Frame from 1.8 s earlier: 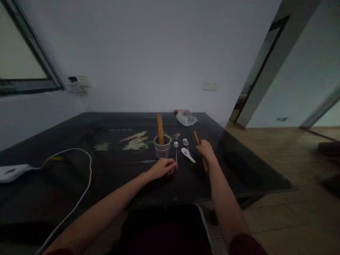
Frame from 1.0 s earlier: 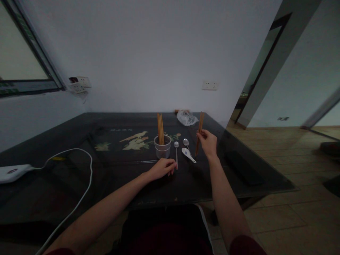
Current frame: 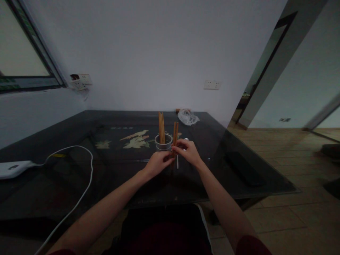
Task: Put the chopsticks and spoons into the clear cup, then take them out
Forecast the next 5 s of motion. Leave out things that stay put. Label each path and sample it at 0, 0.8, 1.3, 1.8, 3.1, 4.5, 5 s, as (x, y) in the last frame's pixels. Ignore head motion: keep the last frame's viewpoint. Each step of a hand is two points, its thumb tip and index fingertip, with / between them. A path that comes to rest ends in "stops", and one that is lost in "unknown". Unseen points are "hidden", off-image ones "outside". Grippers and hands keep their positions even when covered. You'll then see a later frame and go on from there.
pair of wooden chopsticks: (175, 140) (174, 141) (174, 142) (174, 141) (180, 139) (168, 126) (167, 128)
left hand: (174, 158)/(173, 160) (173, 158)/(174, 158) (173, 157)/(174, 158) (173, 157)/(174, 158) (166, 150)/(167, 155) (167, 152)/(161, 142) (166, 153)/(161, 141)
right hand: (172, 148)/(171, 147) (173, 147)/(171, 145) (172, 147)/(173, 145) (173, 146)/(173, 145) (178, 141)/(179, 140) (165, 125)/(167, 126) (164, 129)/(167, 129)

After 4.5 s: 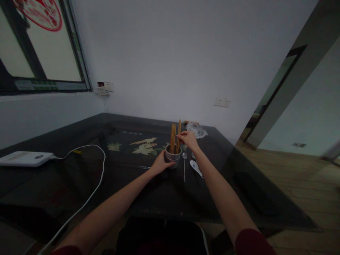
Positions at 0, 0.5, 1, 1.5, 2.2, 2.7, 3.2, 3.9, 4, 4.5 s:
right hand: (176, 136)/(178, 137) (174, 139)/(177, 140) (174, 139)/(177, 141) (175, 138)/(177, 140) (173, 140)/(177, 141) (176, 138)/(177, 140) (176, 139)/(177, 140) (199, 148)/(197, 150) (198, 148)/(197, 151) (196, 150)/(195, 153)

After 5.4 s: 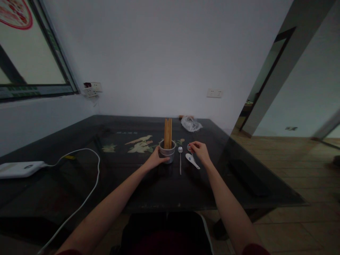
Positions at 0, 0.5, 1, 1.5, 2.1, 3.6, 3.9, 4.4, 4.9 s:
left hand: (170, 159)/(165, 146) (166, 150)/(159, 139) (157, 141)/(156, 139) (156, 139)/(155, 143) (193, 157)/(191, 161) (183, 170)/(179, 170) (184, 168)/(179, 167) (182, 166)/(179, 165) (181, 167)/(179, 167)
right hand: (190, 144)/(189, 146) (190, 144)/(189, 147) (190, 144)/(189, 147) (190, 144)/(189, 147) (192, 145)/(190, 147) (191, 154)/(193, 154) stops

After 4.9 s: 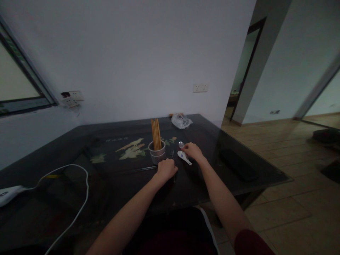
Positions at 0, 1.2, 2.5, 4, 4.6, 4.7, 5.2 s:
long-handled metal spoon: (174, 163) (178, 149) (144, 131) (151, 141) (153, 143) stops
left hand: (174, 166)/(172, 166) (182, 152)/(182, 151) (147, 130)/(150, 130) (153, 139)/(153, 140) (153, 140)/(155, 142) stops
right hand: (182, 149)/(184, 150) (184, 147)/(185, 148) (169, 156)/(167, 144) (157, 161)/(161, 149) stops

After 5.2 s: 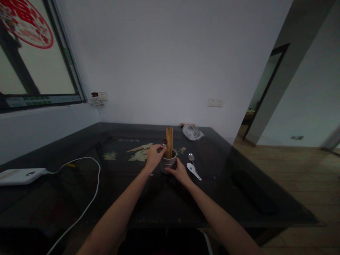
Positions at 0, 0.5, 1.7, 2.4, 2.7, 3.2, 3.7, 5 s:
left hand: (165, 148)/(164, 150) (164, 148)/(164, 149) (161, 147)/(163, 149) (155, 145)/(156, 151) (155, 153)/(155, 160) (158, 156)/(159, 163) (160, 157)/(159, 163) (164, 172)/(156, 173)
right hand: (166, 169)/(171, 158) (166, 169)/(170, 158) (166, 170)/(170, 158) (166, 170)/(171, 157) (167, 171)/(172, 156) (167, 172)/(172, 155) (177, 167)/(178, 152) (192, 162)/(196, 164)

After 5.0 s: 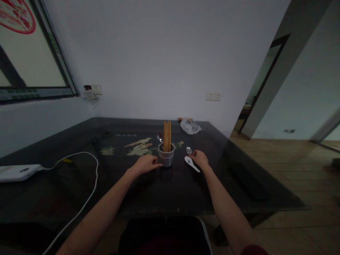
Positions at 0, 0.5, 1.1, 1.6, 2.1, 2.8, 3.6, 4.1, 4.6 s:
short metal spoon: (191, 153) (193, 154) (195, 149) (194, 142) (180, 132) (167, 142) (165, 144) stops
left hand: (162, 165)/(154, 166) (166, 164)/(162, 151) (168, 162)/(164, 152) stops
right hand: (190, 155)/(193, 157) (194, 156)/(195, 157) (195, 153)/(196, 152) (193, 143)/(193, 144) (179, 133)/(179, 134) (167, 143)/(169, 144) (168, 143)/(167, 145) (171, 142)/(169, 141) (173, 142)/(171, 140)

